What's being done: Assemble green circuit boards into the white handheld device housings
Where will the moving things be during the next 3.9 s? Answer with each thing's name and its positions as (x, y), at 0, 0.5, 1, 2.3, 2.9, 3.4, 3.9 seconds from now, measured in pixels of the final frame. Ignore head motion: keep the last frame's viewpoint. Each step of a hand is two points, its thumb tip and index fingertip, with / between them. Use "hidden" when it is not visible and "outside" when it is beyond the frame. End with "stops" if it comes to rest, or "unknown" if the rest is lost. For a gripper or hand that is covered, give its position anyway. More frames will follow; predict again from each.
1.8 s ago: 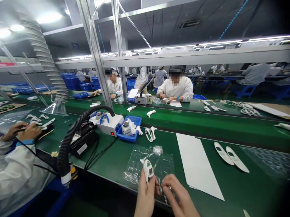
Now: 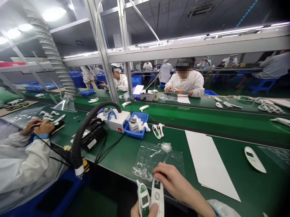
white housing with green circuit board: hidden (118, 200) (123, 198) (65, 212) (66, 214) outside (112, 207)
white front cover with buttons: (158, 196) (126, 196) (131, 196) (56, 203) (57, 209) outside (123, 201)
right hand: (156, 171)/(154, 176) (142, 163)/(142, 168) (137, 176)/(140, 181) (76, 181)/(76, 197) (79, 184)/(79, 203) (112, 199)/(104, 212) (132, 189)/(124, 199)

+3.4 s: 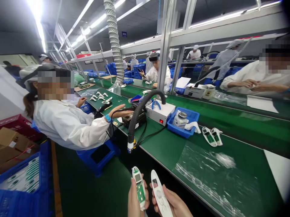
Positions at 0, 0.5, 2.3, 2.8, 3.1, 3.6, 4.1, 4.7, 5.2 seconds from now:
white housing with green circuit board: (139, 187) (178, 190) hidden hidden hidden hidden outside hidden hidden
white front cover with buttons: (160, 194) (210, 197) hidden hidden hidden hidden hidden hidden hidden
left hand: (134, 176)/(142, 176) (161, 181)/(163, 182) unknown
right hand: (163, 183)/(152, 189) (186, 185)/(173, 189) outside outside outside outside (287, 204)/outside (280, 204)/(289, 214) outside/(278, 188)

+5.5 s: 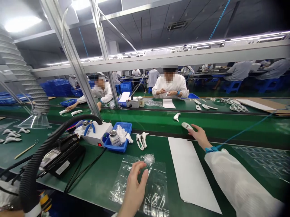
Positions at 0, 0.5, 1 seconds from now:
white housing with green circuit board: (187, 127) (183, 122) (183, 122)
white front cover with buttons: (187, 125) (183, 121) (183, 121)
white housing with green circuit board: (144, 139) (145, 139) (137, 183)
left hand: (147, 169)/(148, 167) (144, 179)/(147, 181) (140, 185)/(142, 180)
right hand: (186, 127)/(187, 126) (142, 141)/(147, 145) (142, 184)/(148, 194)

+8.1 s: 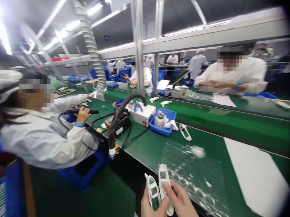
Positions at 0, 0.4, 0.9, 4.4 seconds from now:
white housing with green circuit board: hidden (103, 178) (105, 181) outside
white front cover with buttons: (165, 187) (110, 168) (111, 172) outside
right hand: (161, 183)/(161, 189) (111, 157)/(111, 169) (112, 161)/(111, 172) outside

